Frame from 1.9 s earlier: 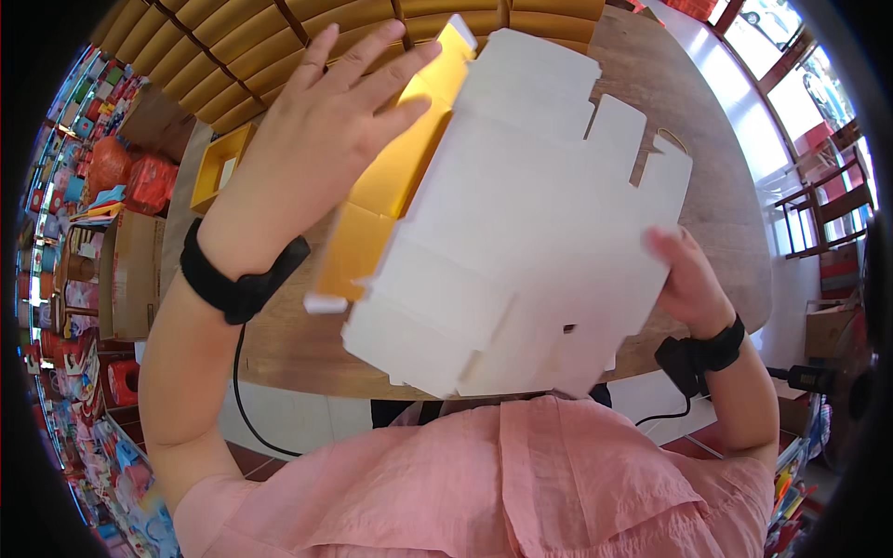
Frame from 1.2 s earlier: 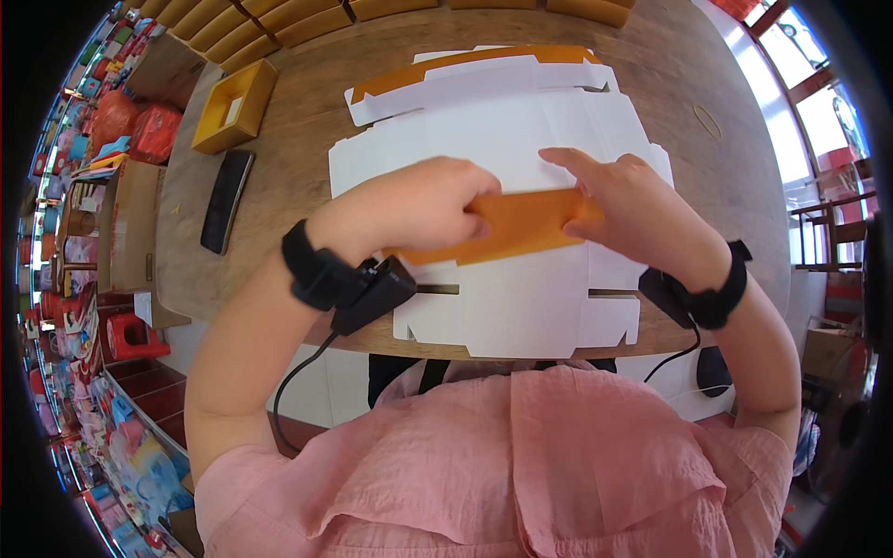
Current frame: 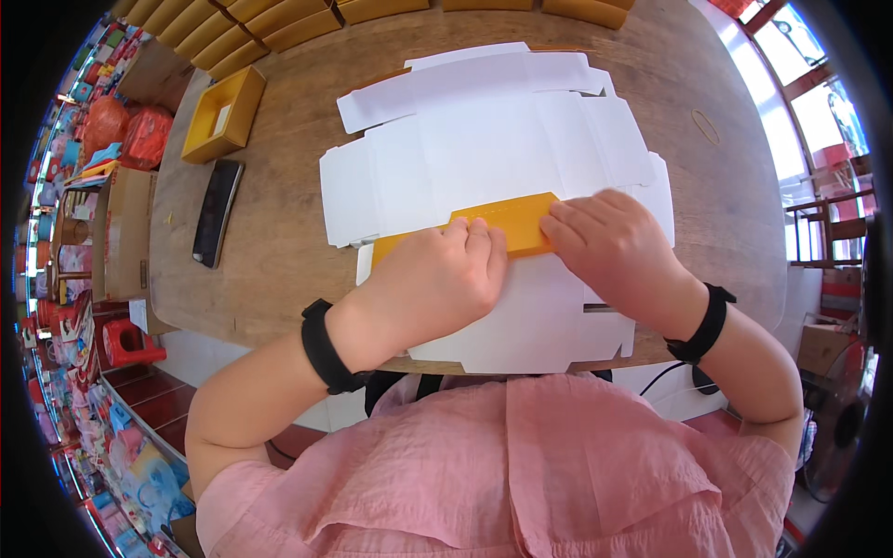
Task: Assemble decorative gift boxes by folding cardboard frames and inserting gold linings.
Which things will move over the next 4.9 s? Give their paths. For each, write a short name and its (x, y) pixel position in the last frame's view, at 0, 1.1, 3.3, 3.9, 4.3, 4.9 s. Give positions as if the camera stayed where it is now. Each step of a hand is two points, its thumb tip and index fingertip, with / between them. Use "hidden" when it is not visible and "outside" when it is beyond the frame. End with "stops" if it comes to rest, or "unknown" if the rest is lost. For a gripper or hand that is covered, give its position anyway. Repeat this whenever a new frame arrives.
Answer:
gold and white cardboard box blank: (488, 160) (492, 197) (505, 197) (510, 189) (514, 197) (517, 206)
left hand: (465, 263)/(477, 239) (466, 325)/(479, 296) (438, 288)/(456, 205) (482, 246)/(474, 238) (467, 286)/(474, 260) (479, 264)/(477, 259)
right hand: (567, 247)/(562, 226) (559, 312)/(550, 291) (628, 240)/(599, 202) (577, 235)/(577, 237) (573, 253)/(573, 258) (587, 270)/(589, 257)

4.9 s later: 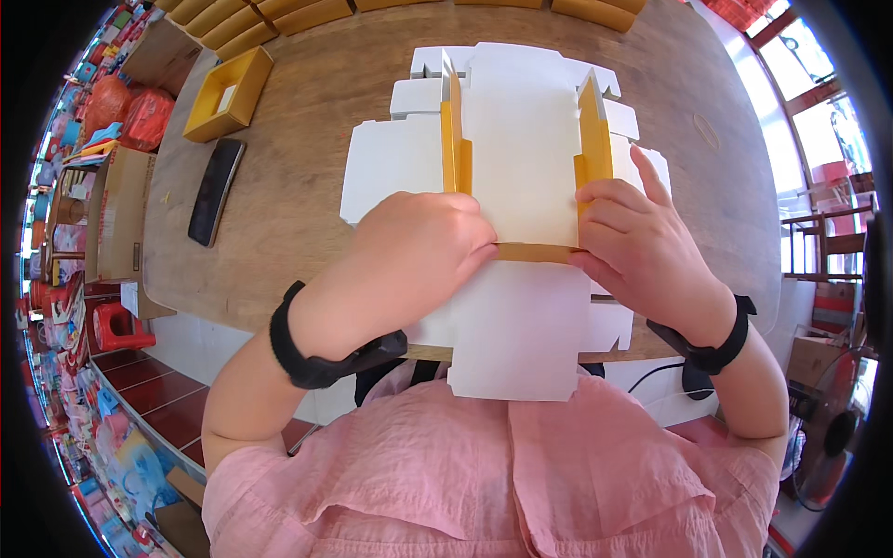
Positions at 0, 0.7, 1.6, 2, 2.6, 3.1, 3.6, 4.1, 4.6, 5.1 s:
gold and white cardboard box blank: (520, 195) (520, 208) (517, 201) (511, 203) (509, 200) (509, 197) (509, 193) (500, 163) (495, 167) (491, 166)
left hand: (481, 251)/(479, 246) (466, 273)/(475, 264) (477, 275)/(496, 206) (475, 315)/(480, 279) (490, 308)/(469, 287) (483, 309)/(468, 289) (466, 312)/(461, 293) (404, 219)/(438, 184) (382, 208)/(438, 179) (396, 204)/(444, 190)
right hand: (586, 264)/(590, 250) (576, 325)/(584, 315) (577, 276)/(586, 192) (561, 306)/(570, 289) (550, 306)/(566, 296) (541, 300)/(563, 296) (556, 304)/(555, 284) (527, 333)/(498, 246) (580, 235)/(564, 193) (554, 218)/(565, 207)

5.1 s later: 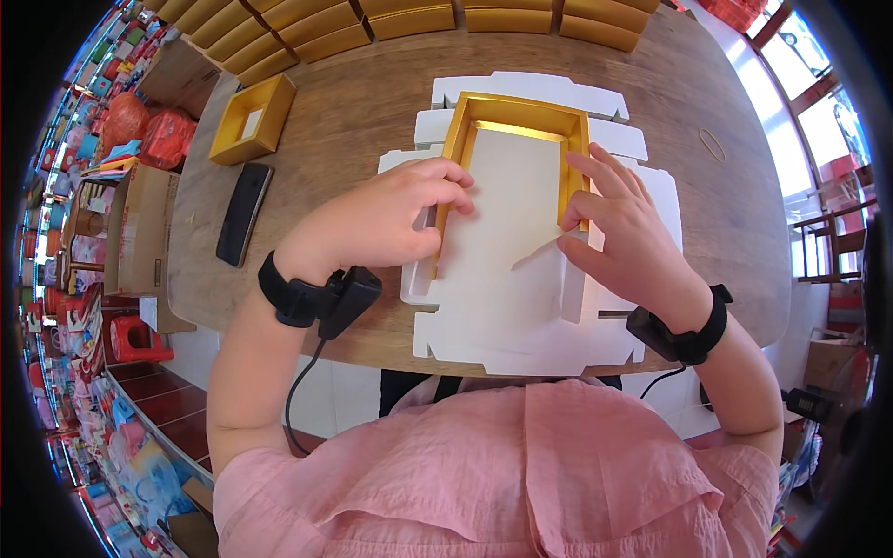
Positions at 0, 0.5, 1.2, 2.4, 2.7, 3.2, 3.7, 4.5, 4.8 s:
gold and white cardboard box blank: (511, 193) (517, 196) (522, 203) (519, 244) (513, 262) (514, 260) (514, 256) (515, 253) (513, 249)
left hand: (423, 230)/(467, 216) (480, 209)/(464, 204) (483, 257)/(483, 257) (479, 311)/(476, 305) (468, 327)/(464, 319) (466, 321)/(469, 257) (485, 343)/(502, 294) (480, 341)/(484, 305) (480, 338)/(474, 318)
right hand: (570, 240)/(580, 229) (568, 247)/(574, 240) (580, 249)/(583, 246) (581, 364)/(573, 351) (578, 340)/(586, 346) (575, 323)/(568, 272) (575, 307)/(578, 252) (550, 338)/(565, 313) (547, 333)/(554, 317)

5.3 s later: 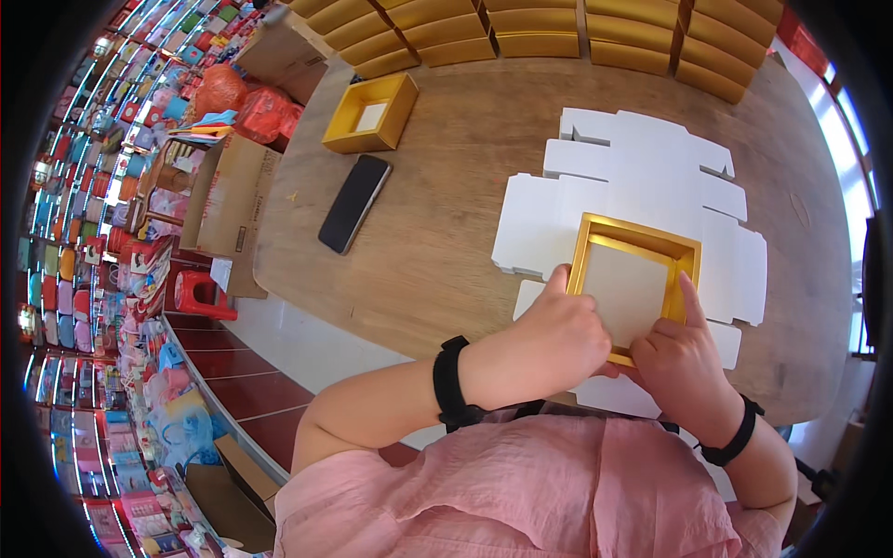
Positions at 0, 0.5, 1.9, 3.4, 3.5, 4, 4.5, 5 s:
gold and white cardboard box blank: (628, 289) (604, 267) (375, 94) stops
gold and white cardboard box blank: (645, 198) (645, 198) (645, 198) (639, 246) (640, 247) (641, 246) (642, 222) (673, 276)
left hand: (600, 371)/(574, 353) (572, 334)/(570, 313) (488, 185)/(494, 149) (611, 326)/(630, 300) (608, 335)/(627, 312) (599, 339)/(620, 317) (617, 254)/(632, 226) (576, 193)/(597, 197)
right hand: (637, 358)/(651, 368) (659, 368)/(674, 319) (741, 371)/(742, 362) (677, 321)/(684, 307) (678, 317)/(686, 300) (673, 361)/(674, 353) (682, 278)/(675, 226) (786, 288)/(764, 268)

